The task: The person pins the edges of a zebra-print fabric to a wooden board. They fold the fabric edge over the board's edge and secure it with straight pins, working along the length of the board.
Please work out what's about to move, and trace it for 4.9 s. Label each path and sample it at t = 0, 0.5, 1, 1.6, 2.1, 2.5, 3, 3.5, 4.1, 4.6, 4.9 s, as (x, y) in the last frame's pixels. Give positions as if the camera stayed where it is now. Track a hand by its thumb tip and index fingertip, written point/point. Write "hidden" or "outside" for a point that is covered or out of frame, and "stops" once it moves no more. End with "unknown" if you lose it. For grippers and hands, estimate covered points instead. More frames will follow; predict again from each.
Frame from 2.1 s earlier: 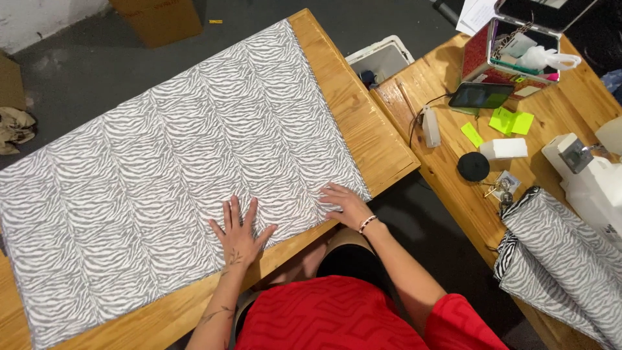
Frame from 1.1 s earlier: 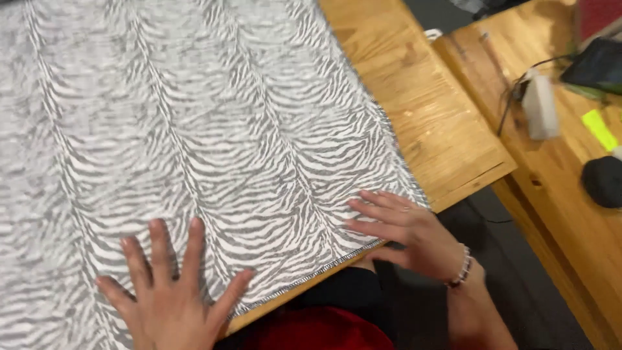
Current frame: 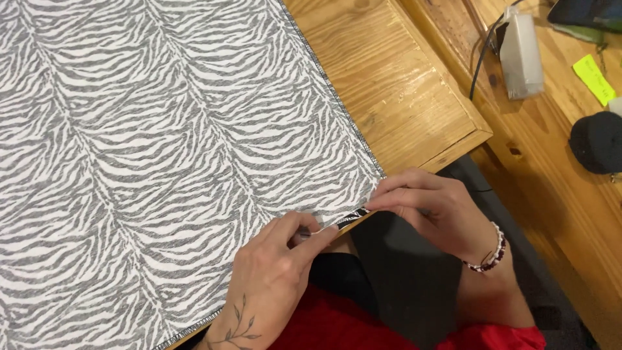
zebra-print fabric: (155, 136) (178, 114) (185, 108) (171, 125) (152, 143) (141, 159) (103, 244) (78, 263) (14, 294) (36, 277) (42, 270)
left hand: (311, 242)/(334, 228) (327, 239)/(365, 205) (319, 237)/(369, 207) (276, 259)/(327, 241) (313, 258)/(323, 240) (318, 250)/(326, 238) (320, 281)/(322, 250) (320, 286)/(318, 251) (309, 311)/(308, 277) (225, 330)/(218, 322) (231, 322)/(215, 312)
right hand: (384, 207)/(370, 207) (396, 194)/(379, 203) (397, 231)/(377, 219) (376, 226)/(375, 212) (361, 211)/(375, 211) (398, 193)/(374, 206) (403, 208)/(377, 207) (397, 203)/(385, 204) (324, 269)/(305, 260) (308, 288)/(289, 262) (306, 294)/(289, 259)

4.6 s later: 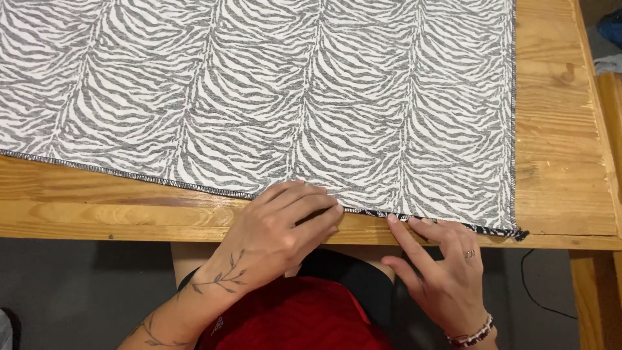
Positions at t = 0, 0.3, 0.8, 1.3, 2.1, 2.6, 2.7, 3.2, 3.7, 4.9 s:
zebra-print fabric: (258, 87) (260, 87) (276, 72) (258, 64) (270, 72) (327, 83) (329, 83) (336, 83) (331, 79) (307, 60)
left hand: (335, 223)/(340, 211) (335, 223)/(337, 205) (334, 225)/(343, 205) (267, 193)/(304, 194) (370, 233)/(386, 213) (404, 244)/(412, 211) (403, 241)/(415, 213) (399, 243)/(417, 212) (350, 232)/(388, 212) (380, 242)/(394, 207)
right hand: (383, 253)/(392, 220) (378, 256)/(392, 218) (343, 277)/(367, 211) (348, 293)/(346, 206) (379, 244)/(388, 210) (448, 244)/(455, 222) (450, 244)/(456, 224) (455, 234)/(457, 225) (448, 239)/(455, 226) (453, 237)/(450, 225)

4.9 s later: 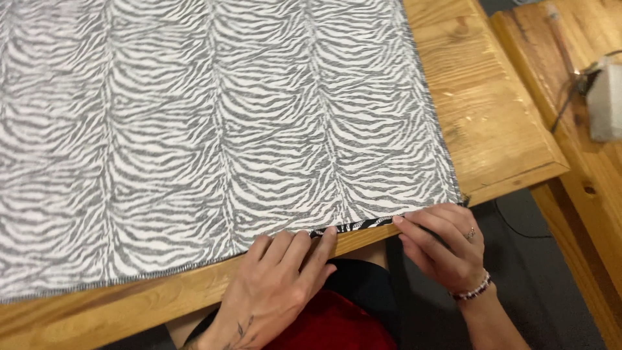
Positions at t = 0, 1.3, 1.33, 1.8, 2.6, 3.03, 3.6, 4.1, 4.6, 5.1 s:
zebra-print fabric: (199, 117) (217, 87) (217, 86) (229, 90) (196, 129) (174, 138) (144, 157) (141, 164) (144, 166) (127, 166)
left hand: (335, 263)/(334, 227) (321, 256)/(344, 225) (322, 255)/(344, 226) (326, 255)/(344, 228) (288, 240)/(293, 237) (278, 241)/(282, 242) (209, 252)/(213, 249) (207, 253)/(213, 253) (194, 261)/(208, 255) (167, 257)/(184, 256)
right hand: (403, 232)/(397, 221) (371, 246)/(372, 220) (375, 245)/(376, 219) (425, 232)/(423, 211) (356, 255)/(354, 239) (307, 269)/(304, 242) (284, 307)/(277, 250) (297, 305)/(261, 240) (302, 306)/(226, 249) (283, 315)/(221, 247)

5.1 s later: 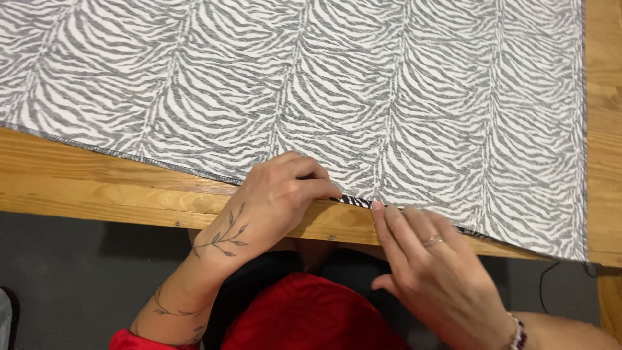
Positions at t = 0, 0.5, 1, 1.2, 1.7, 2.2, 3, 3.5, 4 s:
zebra-print fabric: (321, 92) (316, 91) (304, 87) (303, 84) (297, 85) (276, 84) (258, 74) (238, 72) (186, 56)
left hand: (317, 189)/(336, 195) (333, 194)/(334, 195) (276, 183)/(275, 182) (279, 181)/(272, 179) (274, 178)/(273, 180) (222, 170)/(222, 171) (219, 160)/(208, 165) (187, 163)/(178, 161) (161, 149)/(147, 156)
right hand: (383, 287)/(375, 202) (320, 282)/(339, 200) (305, 279)/(328, 196) (295, 277)/(316, 195) (268, 270)/(288, 188) (252, 266)/(272, 184) (224, 260)/(235, 178) (200, 252)/(213, 174) (187, 239)/(216, 171)

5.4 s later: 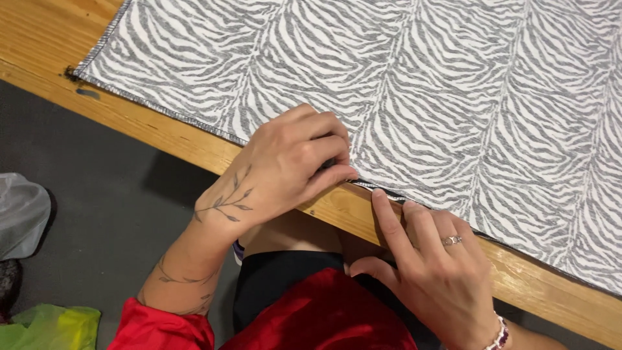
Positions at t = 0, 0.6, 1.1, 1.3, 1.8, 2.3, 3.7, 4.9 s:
zebra-print fabric: (408, 97) (396, 91) (384, 93) (382, 90) (376, 80) (360, 76) (321, 49) (307, 29)
left hand: (358, 170)/(340, 161) (320, 161)/(307, 156) (302, 153)/(307, 152) (306, 154)/(302, 159) (271, 144)/(264, 142) (264, 132)/(248, 132) (223, 113)/(201, 111) (172, 100)/(156, 97)
right hand: (339, 263)/(380, 194) (315, 255)/(355, 185) (303, 247)/(333, 176) (292, 247)/(321, 172) (269, 238)/(301, 167) (250, 228)/(286, 156) (183, 201)/(210, 130) (138, 176)/(163, 116)

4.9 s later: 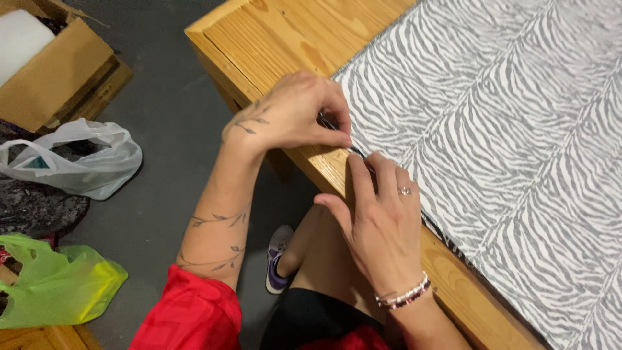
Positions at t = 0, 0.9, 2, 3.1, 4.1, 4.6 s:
zebra-print fabric: (515, 146) (470, 92) (441, 80) (460, 87) (495, 105) (472, 106)
left hand: (352, 145)/(342, 138) (328, 122)/(322, 122) (319, 87)/(328, 93) (309, 80)/(306, 85) (298, 135)/(308, 136) (298, 152)/(307, 142)
right hand: (316, 196)/(351, 157) (316, 174)/(347, 147) (283, 146)/(315, 116) (289, 140)/(318, 114) (308, 111)/(328, 97) (307, 83)/(310, 92)

